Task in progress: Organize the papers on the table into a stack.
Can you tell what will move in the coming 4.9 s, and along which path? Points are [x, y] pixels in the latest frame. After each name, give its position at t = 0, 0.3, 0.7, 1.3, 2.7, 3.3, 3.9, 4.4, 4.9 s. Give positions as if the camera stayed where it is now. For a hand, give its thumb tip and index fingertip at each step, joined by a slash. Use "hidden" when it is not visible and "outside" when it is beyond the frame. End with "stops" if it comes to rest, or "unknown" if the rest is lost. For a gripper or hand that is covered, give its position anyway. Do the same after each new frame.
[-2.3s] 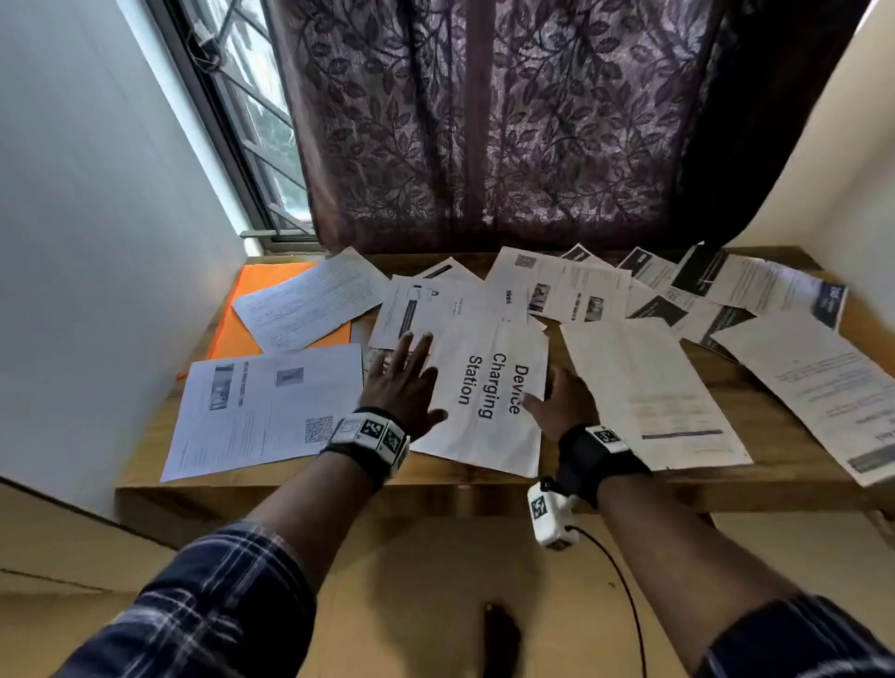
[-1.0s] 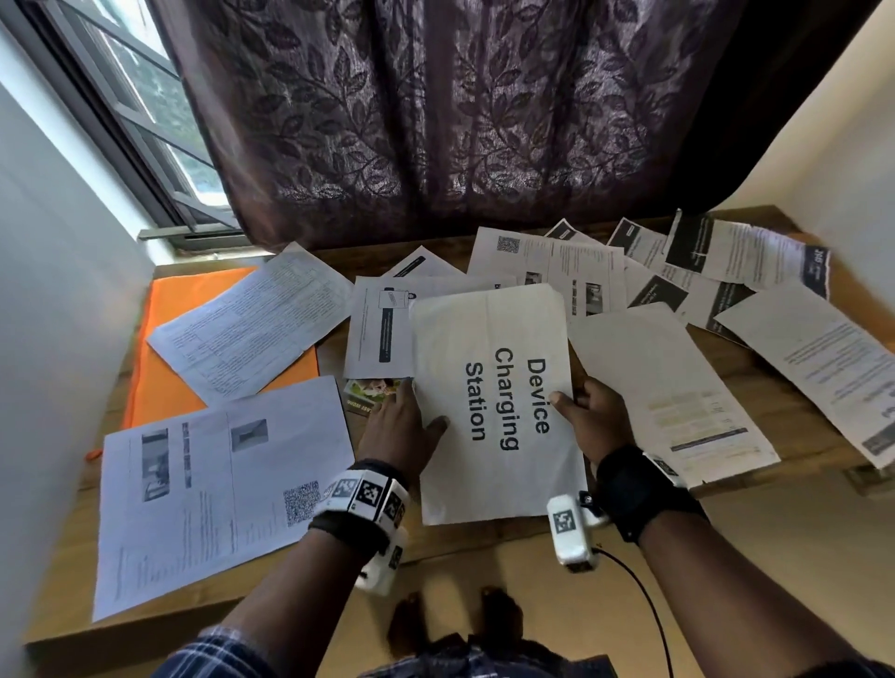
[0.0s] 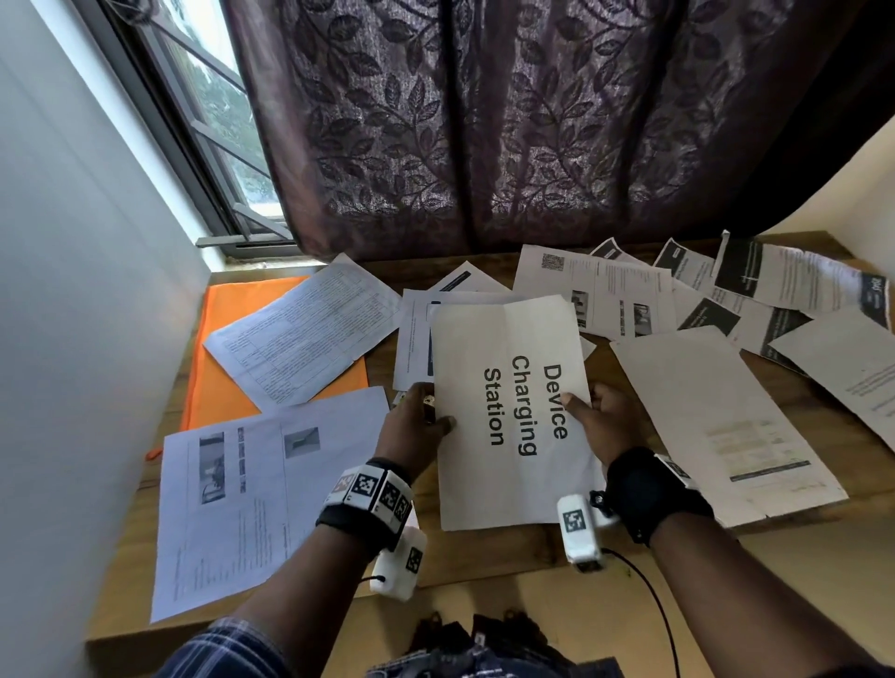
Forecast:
"Device Charging Station" sheet: [512, 410] [514, 425] [507, 427] [471, 422] [471, 422] [518, 426] [542, 396] [636, 364] [571, 388]
printed sheet with QR code and photos: [266, 492] [266, 492] [266, 492] [290, 491] [346, 435] [419, 434] [434, 443] [440, 438] [443, 449]
left hand: [451, 417]/[441, 391] [427, 423]/[423, 395] [368, 430]/[370, 405] [322, 468]/[303, 445] [273, 436]/[237, 422] [377, 422]/[364, 402] [394, 422]/[383, 401] [402, 419]/[388, 393] [414, 420]/[409, 393]
right hand: [564, 398]/[563, 392] [564, 407]/[568, 397] [558, 408]/[569, 397] [382, 398]/[382, 375] [396, 394]/[390, 396] [555, 414]/[572, 416] [564, 410]/[566, 407] [671, 400]/[668, 394] [612, 407]/[608, 394]

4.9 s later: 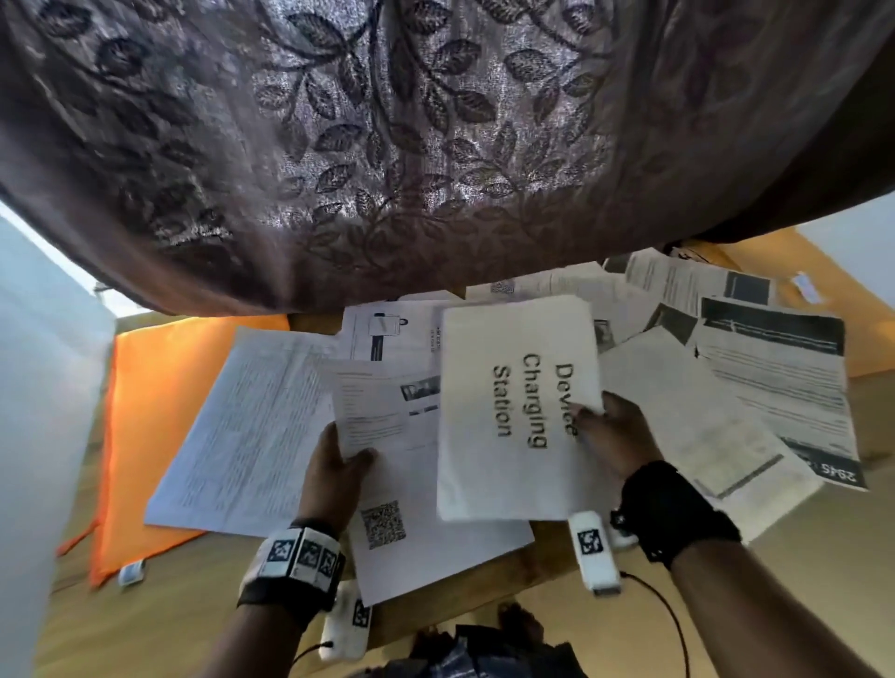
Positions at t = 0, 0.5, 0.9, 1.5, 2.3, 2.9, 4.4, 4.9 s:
"Device Charging Station" sheet: [523, 408] [474, 467] [516, 448] [647, 442] [693, 435] [648, 392] hidden hidden
sheet with yellow table and dark stripe: [699, 426] [699, 426] [699, 426] [731, 437] [833, 396] [800, 256] [645, 368] [718, 305]
left hand: [368, 454]/[360, 424] [413, 444]/[408, 422] [447, 429]/[447, 408] [538, 434]/[538, 424] [564, 419]/[564, 402] [540, 376]/[547, 375] [568, 372]/[554, 357] [592, 340]/[599, 314]
right hand: [570, 408]/[565, 395] [519, 446]/[518, 428] [556, 445]/[547, 431] [734, 498]/[813, 520] [783, 451]/[789, 431] [877, 255]/[856, 250] [641, 331]/[645, 317] [676, 323]/[686, 283]

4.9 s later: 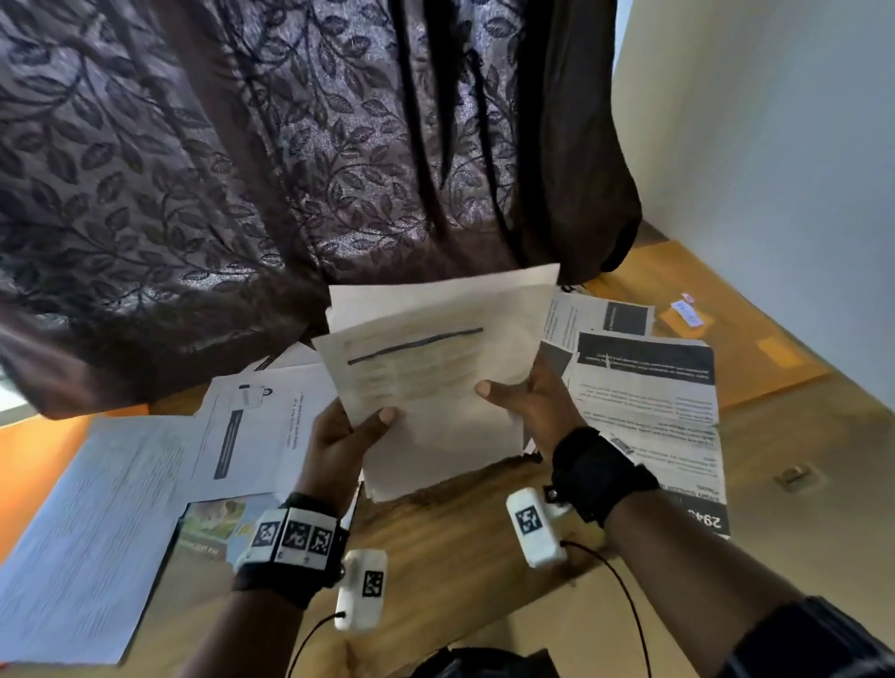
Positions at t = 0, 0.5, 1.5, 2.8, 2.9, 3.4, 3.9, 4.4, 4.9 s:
sheet with yellow table and dark stripe: [436, 391] [432, 396] [487, 422] [544, 376] [550, 373] [562, 372] hidden hidden hidden
"2945 Bedroom" sheet with dark bands: [652, 422] [652, 422] [638, 427] [722, 388] [729, 375] [735, 303] [578, 393] [540, 390] [523, 346]
left hand: [387, 416]/[394, 388] [400, 446]/[408, 426] [446, 437]/[441, 416] [504, 374]/[497, 362] [511, 370]/[502, 360] [523, 367]/[518, 358] [545, 350]/[539, 353] [507, 380]/[511, 372] [488, 364]/[486, 345]
right hand: [481, 386]/[491, 342] [494, 412]/[488, 392] [709, 508]/[714, 531] [837, 397]/[837, 404] [855, 369]/[860, 377] [829, 228]/[837, 238] [591, 293]/[594, 296] [606, 334]/[607, 321] [593, 320]/[584, 299]

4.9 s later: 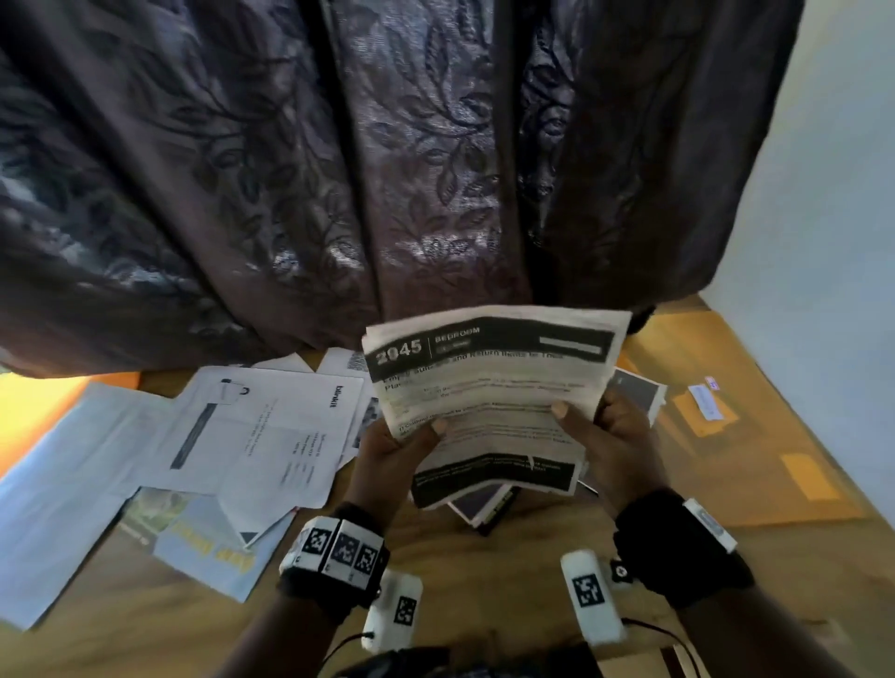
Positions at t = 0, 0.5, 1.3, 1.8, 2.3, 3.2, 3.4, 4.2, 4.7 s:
"2945 Bedroom" sheet with dark bands: [492, 408] [458, 418] [365, 483] [387, 486] [414, 468] [397, 585] hidden hidden hidden
blinkit cover sheet: [255, 433] [255, 433] [255, 433] [262, 434] [234, 430] [340, 481] [345, 487] [340, 446] [342, 472]
left hand: [437, 426]/[440, 404] [403, 439]/[409, 421] [192, 494]/[208, 473] [183, 484]/[217, 443] [152, 448]/[147, 446] [395, 517]/[391, 506] [373, 498]/[366, 491] [297, 461]/[294, 424] [316, 478]/[316, 471]
right hand: [557, 406]/[553, 380] [497, 439]/[496, 412] [402, 472]/[400, 474] [425, 482]/[421, 483] [451, 480]/[453, 467] [407, 471]/[401, 464] [409, 498]/[398, 477] [406, 463]/[404, 440] [423, 517]/[433, 493]

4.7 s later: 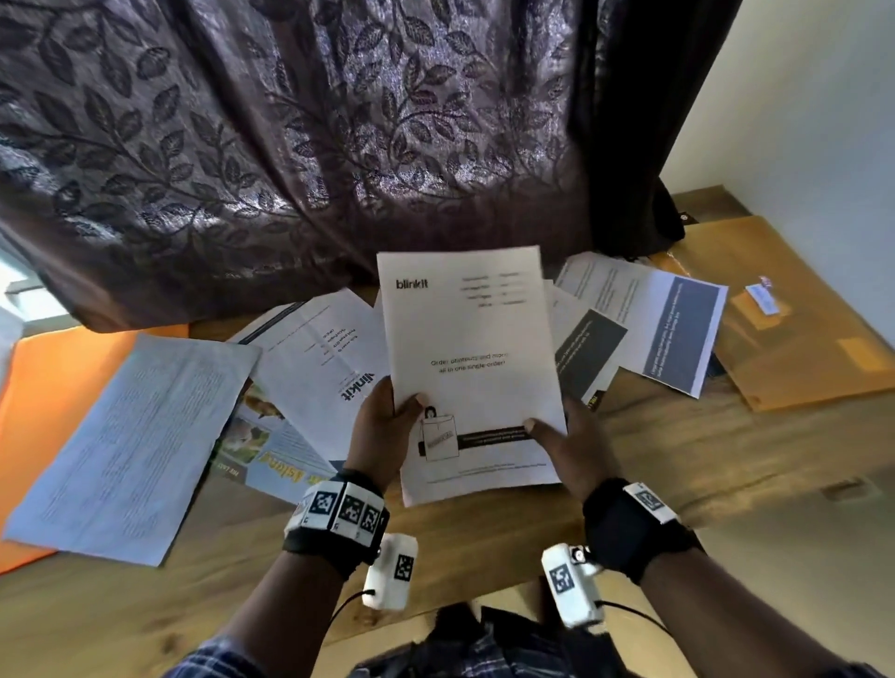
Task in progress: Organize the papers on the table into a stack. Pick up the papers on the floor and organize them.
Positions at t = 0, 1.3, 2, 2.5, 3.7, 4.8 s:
blinkit cover sheet: [471, 375] [653, 635] [653, 635] [653, 635] [653, 635] hidden
"Curtain Tie-back Organization" sheet: hidden outside outside outside outside [480, 453]
left hand: [423, 393]/[421, 388] outside outside outside outside [414, 437]/[362, 370]
right hand: [527, 421]/[532, 398] outside outside outside outside [533, 399]/[536, 403]

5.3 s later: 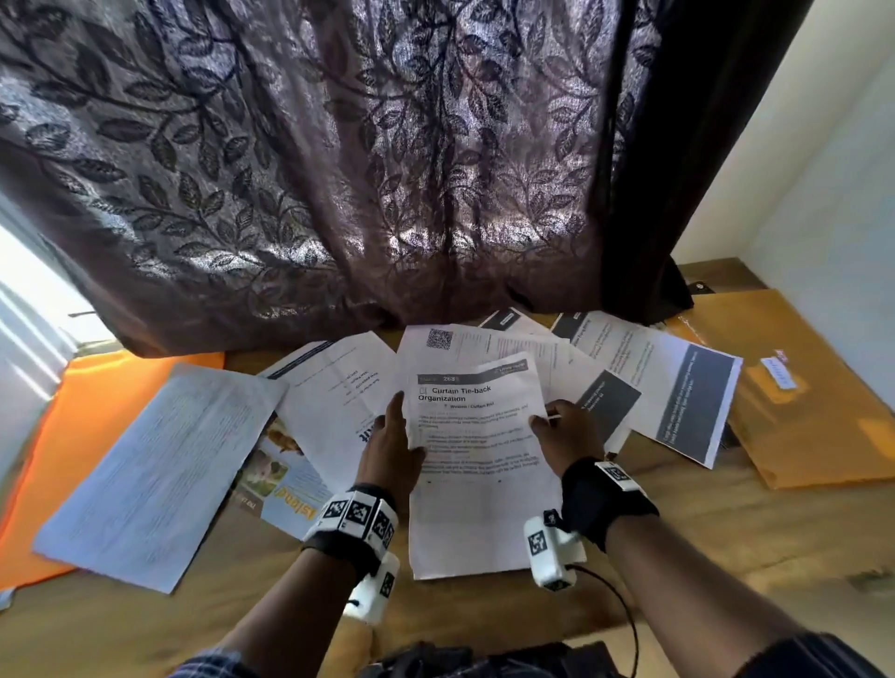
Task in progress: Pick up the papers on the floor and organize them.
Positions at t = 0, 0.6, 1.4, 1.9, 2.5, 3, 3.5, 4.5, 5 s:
"Curtain Tie-back Organization" sheet: [478, 464] [489, 467] [480, 429] [484, 354] [469, 381] [438, 405] [366, 439] [383, 449] hidden
bluish sheet with dense text: [162, 475] [162, 475] [162, 475] [162, 475] [162, 475] [162, 475] [162, 475] [241, 449] [347, 443]
left hand: [423, 452]/[400, 389] [425, 460]/[421, 423] [412, 394]/[379, 369] [421, 349]/[418, 334] [436, 412]/[431, 389] [389, 417]/[388, 414] [272, 460]/[273, 461] [297, 416]/[289, 419] [402, 405]/[386, 412]
right hand: [532, 420]/[538, 422] [521, 416]/[542, 418] [527, 390]/[522, 376] [525, 346]/[532, 316] [505, 410]/[506, 386] [477, 413]/[471, 397] [404, 421]/[401, 413] [401, 433]/[403, 428] [415, 396]/[405, 407]

